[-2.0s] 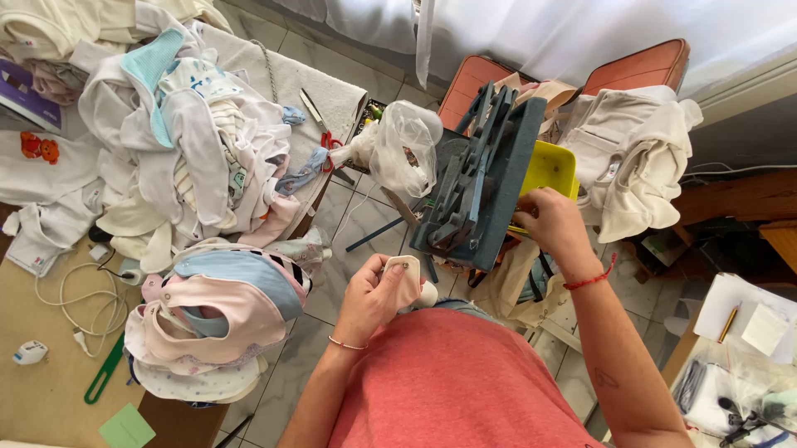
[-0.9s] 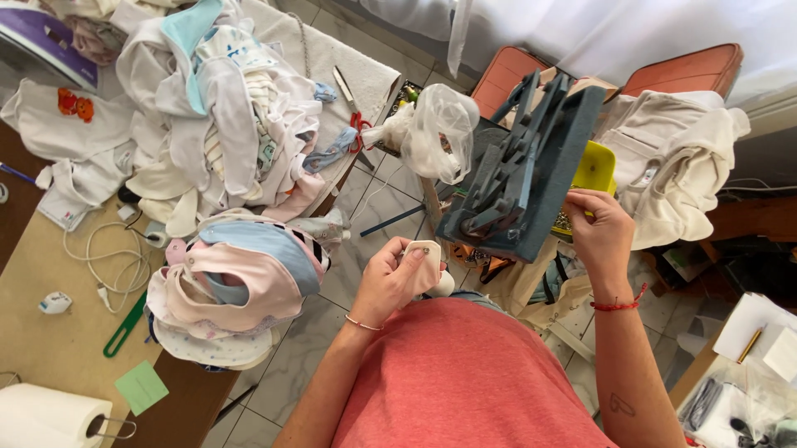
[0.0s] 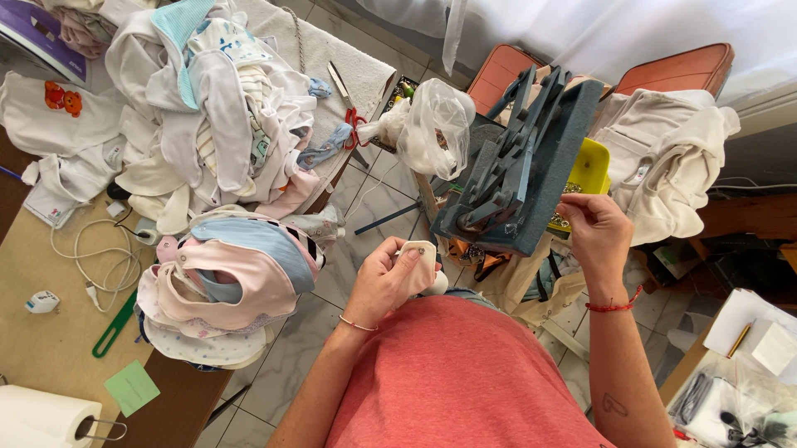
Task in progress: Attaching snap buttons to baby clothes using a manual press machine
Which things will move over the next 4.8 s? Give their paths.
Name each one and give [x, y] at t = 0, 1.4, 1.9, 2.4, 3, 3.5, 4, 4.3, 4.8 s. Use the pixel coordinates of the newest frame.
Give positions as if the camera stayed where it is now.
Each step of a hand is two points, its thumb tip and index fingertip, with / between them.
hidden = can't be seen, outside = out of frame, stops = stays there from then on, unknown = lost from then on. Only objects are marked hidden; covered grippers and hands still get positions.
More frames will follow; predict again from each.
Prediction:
cream baby bib: [420, 265] [405, 273] [368, 319] [389, 298] [408, 280] [422, 277] [441, 234] [445, 239] [450, 235]
left hand: [425, 245]/[430, 250] [412, 249]/[420, 250] [338, 295]/[345, 292] [382, 284]/[387, 279] [405, 280]/[406, 275] [423, 265]/[430, 255] [437, 226]/[434, 226] stops
right hand: [560, 203]/[564, 195] [444, 277]/[441, 259] [404, 295]/[409, 284] [391, 285]/[406, 310] [400, 290]/[412, 280] [436, 267]/[432, 258] [477, 239]/[467, 223] [485, 238]/[477, 222] [486, 233]/[478, 219]

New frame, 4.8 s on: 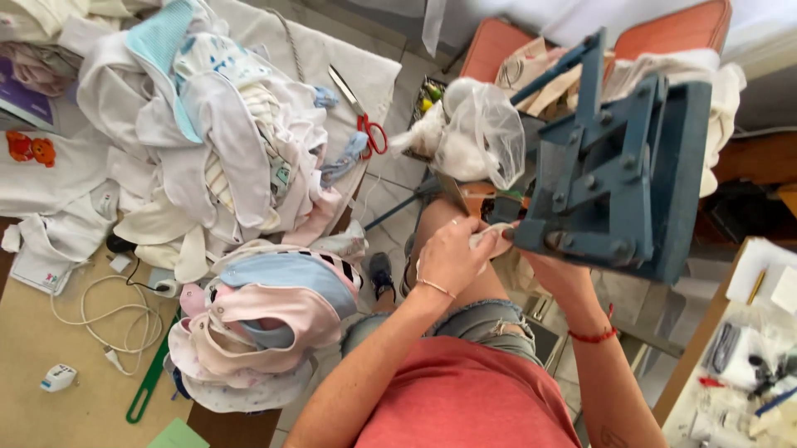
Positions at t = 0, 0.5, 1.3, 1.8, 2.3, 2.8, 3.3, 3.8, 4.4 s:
cream baby bib: [493, 238] [491, 227] [307, 317] stops
pale pinkish-white baby bib: [238, 158] [238, 158] [238, 158] [238, 158] [473, 295] [608, 331] [520, 288] [506, 287] [495, 282]
left hand: [493, 233]/[486, 233] [489, 232]/[480, 230] [250, 309]/[244, 299] [243, 203]/[237, 196] [456, 327]/[451, 277] [469, 327]/[470, 322] [531, 279]/[527, 279] [506, 272]/[510, 270] [503, 273]/[507, 271]
right hand: [535, 232]/[524, 219] [530, 222]/[525, 205] [439, 323]/[420, 310] [491, 326]/[472, 310] [462, 313]/[463, 296] [658, 330]/[654, 303] [572, 189]/[570, 183] [551, 191]/[549, 189] [501, 233]/[496, 236]

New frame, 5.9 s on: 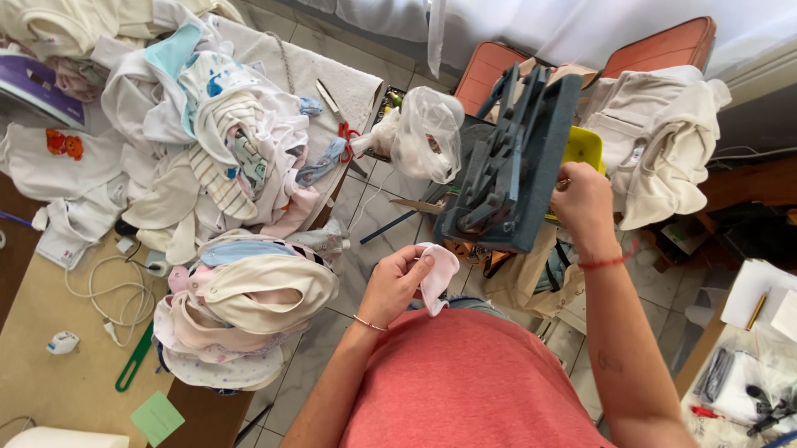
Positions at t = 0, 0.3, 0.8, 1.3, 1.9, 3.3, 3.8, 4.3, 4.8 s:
pale pinkish-white baby bib: [437, 274] [440, 269] [438, 269] [446, 252] [428, 231] [430, 273] [433, 261] [436, 262] [445, 269]
left hand: [432, 258]/[441, 257] [430, 253]/[438, 253] [429, 254]/[438, 255] [441, 233]/[442, 237] [441, 225]/[438, 227] [431, 258]/[428, 259] [431, 259]/[430, 266] [436, 264]/[434, 268] [443, 265]/[442, 271]
right hand: [543, 185]/[552, 187] [491, 217]/[492, 200] [466, 221]/[461, 214] [471, 243]/[470, 226] [474, 240]/[472, 229] [553, 153]/[551, 168] [499, 186]/[503, 175] [470, 229]/[463, 219] [539, 193]/[538, 187]

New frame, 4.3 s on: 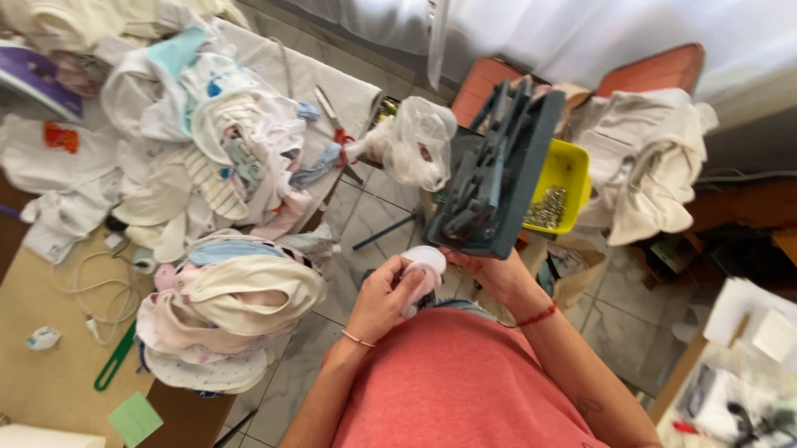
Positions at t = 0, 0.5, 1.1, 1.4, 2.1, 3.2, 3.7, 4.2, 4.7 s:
pale pinkish-white baby bib: [422, 273] [431, 280] [421, 278] [417, 280] [392, 288] [400, 283] [390, 293] [402, 288] [427, 259]
left hand: [422, 274]/[420, 279] [428, 276]/[427, 282] [422, 273]/[422, 278] [417, 275]/[419, 280] [385, 281]/[390, 286] [352, 278]/[354, 280] [394, 296]/[395, 292] [402, 284]/[413, 270] [427, 253]/[426, 255]
right hand: [457, 241]/[451, 232] [527, 210]/[526, 204] [473, 234]/[474, 234] [447, 245]/[456, 246] [424, 297]/[426, 264] [437, 286]/[444, 269] [403, 309]/[397, 280] [418, 290]/[419, 261] [451, 249]/[451, 239]

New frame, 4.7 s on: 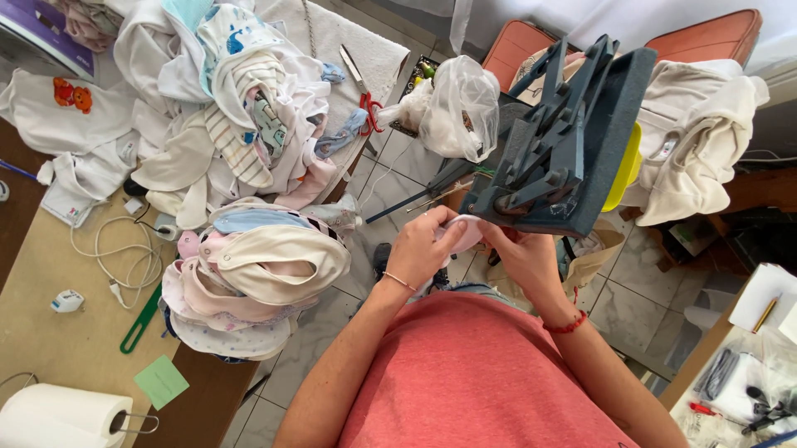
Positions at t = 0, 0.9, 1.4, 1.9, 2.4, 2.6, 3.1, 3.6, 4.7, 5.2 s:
pale pinkish-white baby bib: [462, 231] [470, 219] [468, 223] [402, 239] [276, 253] stops
white bib with blue print: [237, 45] [237, 45] [237, 45] [237, 45] [237, 45] [226, 64] [362, 209] [409, 233] [470, 260] [475, 261]
left hand: [463, 226]/[460, 227] [461, 209]/[457, 211] [458, 207]/[457, 212] [387, 266]/[385, 226] [238, 132]/[229, 137] [236, 118]/[234, 121] [330, 231]/[338, 198] [423, 234]/[400, 258] [447, 252]/[458, 263] [458, 253]/[465, 268]
right hand: [486, 222]/[485, 212] [499, 210]/[499, 206] [496, 213]/[495, 212] [392, 259]/[387, 253] [410, 274]/[398, 264] [443, 284]/[430, 278] [507, 268]/[509, 275] [549, 176]/[551, 173] [501, 220]/[503, 234] [573, 189]/[573, 188]

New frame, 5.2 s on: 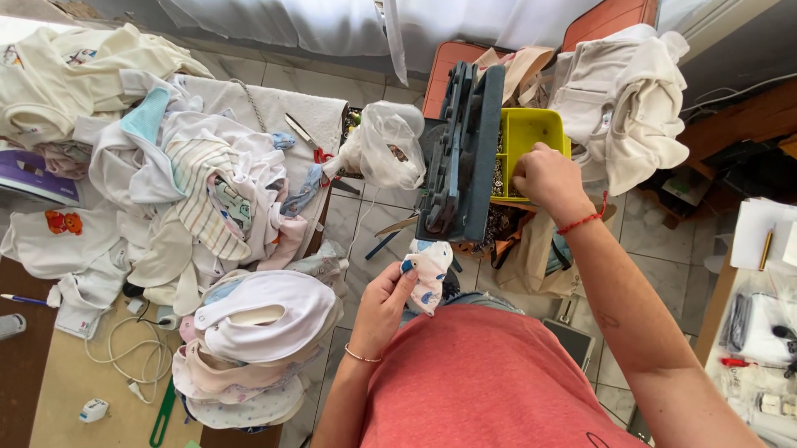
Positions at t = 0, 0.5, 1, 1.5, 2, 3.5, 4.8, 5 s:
white bib with blue print: [427, 274] [426, 275] [422, 274] [420, 272] [416, 270] [384, 203] [425, 279] [428, 276]
left hand: [412, 270]/[424, 282] [408, 273]/[420, 279] [412, 262]/[418, 273] [413, 261]/[422, 269] [411, 259]/[420, 266] [414, 227]/[415, 231] [421, 273]/[431, 273] [423, 274]/[431, 275]
right hand: [518, 180]/[519, 179] [519, 175]/[515, 171] [468, 210]/[459, 207] [440, 227]/[434, 214] [448, 228]/[440, 220] [468, 232]/[461, 225] [507, 140]/[508, 141] [503, 130]/[508, 131]

